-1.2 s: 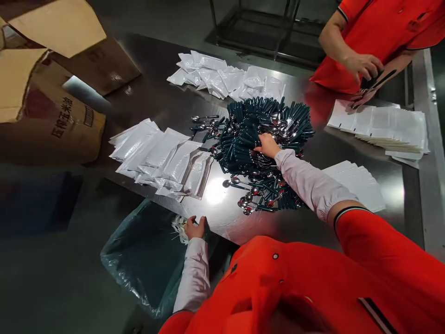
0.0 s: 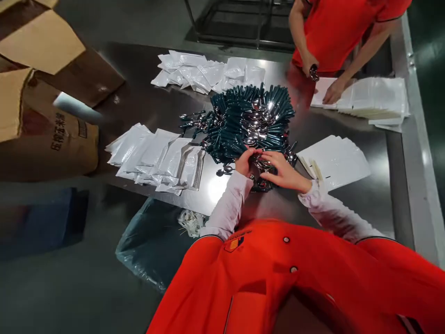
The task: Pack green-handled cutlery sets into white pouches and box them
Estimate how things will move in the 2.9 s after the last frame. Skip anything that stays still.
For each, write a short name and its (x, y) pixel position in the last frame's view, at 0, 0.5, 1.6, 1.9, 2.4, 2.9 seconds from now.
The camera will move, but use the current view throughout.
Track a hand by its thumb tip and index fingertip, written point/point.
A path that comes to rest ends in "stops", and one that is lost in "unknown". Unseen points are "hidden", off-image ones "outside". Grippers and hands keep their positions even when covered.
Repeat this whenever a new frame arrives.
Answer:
bunch of green-handled spoons: (257, 162) (269, 171) hidden hidden (295, 206) (245, 202)
left hand: (256, 144)/(256, 150) (278, 159)/(273, 159) unknown
right hand: (262, 169)/(261, 158) (286, 171)/(275, 169) unknown

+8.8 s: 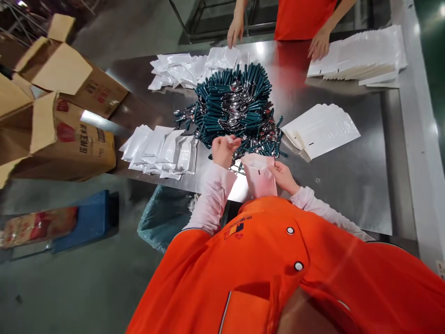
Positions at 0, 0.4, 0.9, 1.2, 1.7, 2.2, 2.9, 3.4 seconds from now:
white pouch: (260, 175) (262, 177) (258, 178) (258, 175) (260, 176) (265, 177) (264, 179) (199, 154)
left hand: (228, 135)/(228, 142) (255, 158)/(255, 158) (242, 157)/(243, 160) unknown
right hand: (266, 165)/(266, 170) (268, 165)/(266, 162) (263, 166)/(262, 165) (263, 166)/(262, 164) (266, 167)/(270, 169) (277, 163)/(276, 160) (269, 162)/(269, 164) (231, 135)/(234, 126)

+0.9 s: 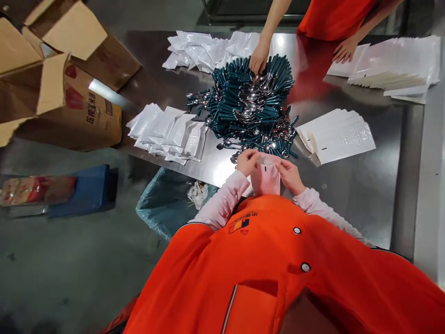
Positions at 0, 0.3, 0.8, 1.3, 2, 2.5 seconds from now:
white pouch: (266, 175) (266, 172) (268, 174) (273, 176) (271, 177) (208, 142)
right hand: (274, 164)/(271, 163) (273, 163)/(272, 161) (276, 166)/(279, 168) (287, 163)/(286, 160) (279, 161)/(278, 163) (244, 128)/(249, 118)

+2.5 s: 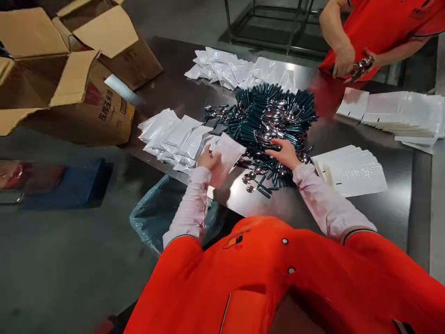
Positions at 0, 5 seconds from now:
white pouch: (224, 159) (214, 159)
left hand: (222, 153)/(214, 148) (297, 207)/(297, 201)
right hand: (265, 151)/(269, 142) (297, 190)/(286, 189)

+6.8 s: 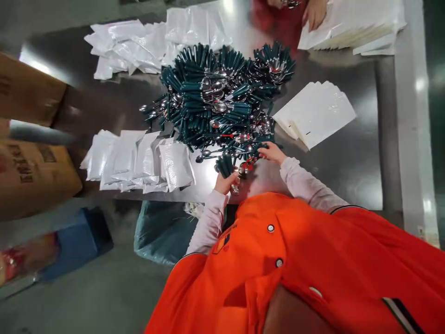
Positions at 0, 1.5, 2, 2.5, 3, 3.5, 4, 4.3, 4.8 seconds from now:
bunch of green-handled spoons: (227, 170) (271, 180) (269, 163) hidden hidden hidden hidden hidden hidden
white pouch: (327, 117) (312, 163) (306, 168) (277, 189) (274, 185) (277, 189) (273, 178) stops
left hand: (239, 169)/(235, 170) (271, 189)/(272, 172) (263, 171)/(259, 165) (278, 175)/(292, 151) (256, 173)/(259, 169) (267, 158)/(267, 161) (257, 161)/(252, 163) (257, 166)/(259, 166) (270, 175)/(262, 162)
right hand: (258, 149)/(261, 146) (276, 179)/(270, 177) (268, 180)/(264, 162) (258, 183)/(253, 170) (272, 178)/(270, 173) (275, 171)/(272, 171) unknown

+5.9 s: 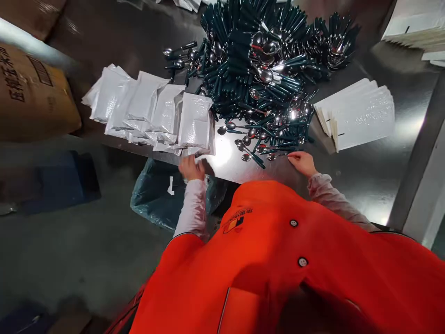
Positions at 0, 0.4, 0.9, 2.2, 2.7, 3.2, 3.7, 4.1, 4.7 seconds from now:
bunch of green-handled spoons: hidden (257, 157) (272, 159) (254, 164) (246, 136) (259, 134) (259, 136) (279, 128) (275, 137)
left hand: (204, 160)/(202, 153) (252, 158)/(253, 158) (267, 157)/(267, 150) (258, 160)/(259, 162) (248, 140)/(246, 139) (263, 145)/(259, 139) (264, 146)/(260, 144) (293, 137)/(283, 130) (302, 143)/(293, 129)
right hand: (289, 157)/(286, 156) (284, 151)/(280, 145) (282, 160)/(279, 158) (287, 131)/(285, 128) (294, 125)/(294, 127) (275, 131)/(277, 124) (289, 135)/(289, 134) (300, 116)/(301, 130) (295, 136)/(283, 145)

